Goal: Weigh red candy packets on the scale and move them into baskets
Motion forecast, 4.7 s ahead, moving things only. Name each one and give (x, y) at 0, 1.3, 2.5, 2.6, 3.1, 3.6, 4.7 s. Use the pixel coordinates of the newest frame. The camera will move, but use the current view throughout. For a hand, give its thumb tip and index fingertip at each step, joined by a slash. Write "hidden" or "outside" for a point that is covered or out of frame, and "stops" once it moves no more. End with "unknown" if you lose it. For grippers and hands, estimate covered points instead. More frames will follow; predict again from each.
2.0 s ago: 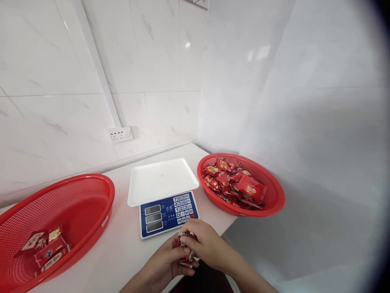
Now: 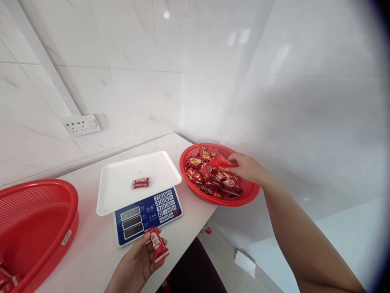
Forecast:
large red packet with cartoon print: (223, 163) (145, 170) stops
narrow red and white candy packet: (157, 244) (176, 261) (188, 249) (187, 250) (180, 260) (167, 264) (133, 248)
left hand: (154, 232)/(160, 230) (174, 247)/(182, 249) (190, 243)/(193, 241) (189, 244)/(192, 242) (182, 253)/(185, 250) (169, 257)/(174, 252) (140, 236)/(140, 227)
right hand: (226, 168)/(226, 165) (177, 258)/(168, 244) (211, 198)/(204, 189) (210, 197)/(203, 187) (210, 194)/(204, 194) (213, 176)/(207, 171) (155, 184)/(151, 173)

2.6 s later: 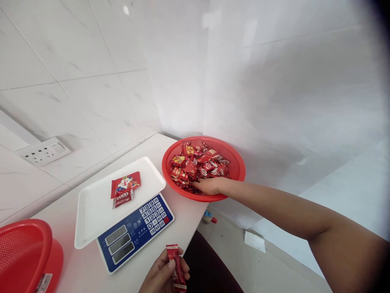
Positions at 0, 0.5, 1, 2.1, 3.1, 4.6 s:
dark red candy packet: hidden hidden hidden (151, 204) (150, 271) (146, 192)
small red wrapped candy: hidden hidden hidden hidden (134, 288) (152, 281)
narrow red and white candy packet: (175, 265) (168, 280) (153, 288) (114, 281) outside outside
left hand: (176, 258)/(182, 253) (168, 272)/(175, 265) (154, 281)/(162, 271) (119, 265)/(121, 254) (138, 284)/(147, 282) (141, 289)/outside
right hand: (199, 196)/(191, 187) (197, 193)/(193, 194) (193, 175)/(189, 170) (130, 201)/(127, 189) (147, 277)/(154, 282) (145, 289)/(148, 290)

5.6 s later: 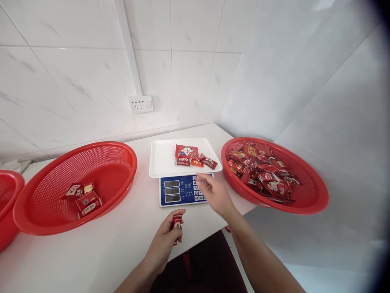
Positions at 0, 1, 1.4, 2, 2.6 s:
narrow red and white candy packet: (178, 224) (200, 240) (206, 239) (223, 214) hidden
left hand: (181, 231)/(183, 210) (206, 242)/(206, 229) (212, 239)/(211, 230) (210, 237)/(209, 228) (207, 239)/(208, 233)
right hand: (198, 183)/(194, 175) (203, 233)/(207, 244) (210, 230)/(215, 247) (235, 206)/(231, 220) (239, 191)/(235, 200)

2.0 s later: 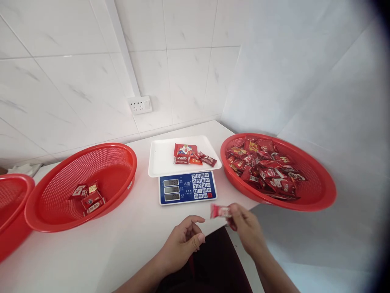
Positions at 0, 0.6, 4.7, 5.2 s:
right hand: (232, 203)/(229, 217) (236, 189)/(232, 197) (204, 210)/(207, 218) (204, 209)/(207, 217)

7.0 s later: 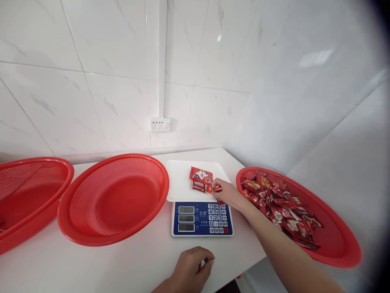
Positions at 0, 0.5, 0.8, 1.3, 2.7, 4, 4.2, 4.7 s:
red plastic basket: (115, 199) (115, 199) (115, 199) (115, 199) (115, 199) (107, 162) (107, 165) (112, 187)
small red packet with white lettering: (199, 186) (199, 186) (199, 186) (197, 186) (123, 193) (123, 193) (123, 193) hidden
large red packet with cartoon print: (201, 175) (201, 175) (201, 175) (201, 175) (195, 173) (148, 186) stops
small orange candy: (210, 189) (188, 177) (148, 195) (139, 220) (139, 220) (139, 220) (139, 220) hidden
dark red candy packet: (217, 189) (194, 183) (154, 185) (129, 220) (129, 220) (129, 220) (129, 220) hidden
small red wrapped candy: hidden hidden (155, 170) (117, 185) (117, 185) (117, 185) (117, 185) hidden
left hand: (209, 261)/(217, 260) (208, 258)/(215, 258) (206, 256)/(213, 255) (209, 261)/(216, 261) (203, 241)/(205, 236) (137, 210)/(137, 208) (133, 204)/(135, 200) (132, 204)/(134, 198)
right hand: (213, 192)/(214, 190) (192, 181)/(196, 179) (149, 177)/(149, 169) (198, 189)/(193, 183) (200, 180)/(198, 174) (207, 218)/(200, 208) (208, 221)/(200, 211) (240, 220)/(230, 209)

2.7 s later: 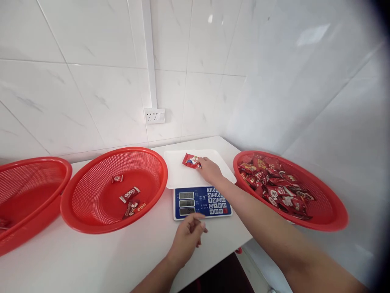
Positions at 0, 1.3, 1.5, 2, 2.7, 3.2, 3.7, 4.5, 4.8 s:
red plastic basket: (115, 189) (101, 154) (102, 157) (108, 178) (143, 170) stops
large red packet with cartoon print: (192, 161) (146, 175) stops
red and yellow snack packet: hidden hidden hidden hidden (267, 161) (267, 161) (267, 161) (242, 153) (204, 170)
left hand: (203, 221)/(204, 217) (137, 199)/(137, 196) (133, 193)/(134, 189) (132, 194)/(134, 187) (206, 193)/(207, 185) (222, 196)/(220, 190) (201, 184)/(201, 178) (187, 177)/(187, 172) (182, 175)/(183, 171)
right hand: (198, 167)/(196, 161) (204, 199)/(197, 191) (206, 201)/(198, 194) (236, 198)/(227, 189) (271, 205)/(263, 192) (271, 201)/(261, 191) (274, 179)/(272, 174) (243, 160)/(242, 153) (227, 162)/(224, 151)

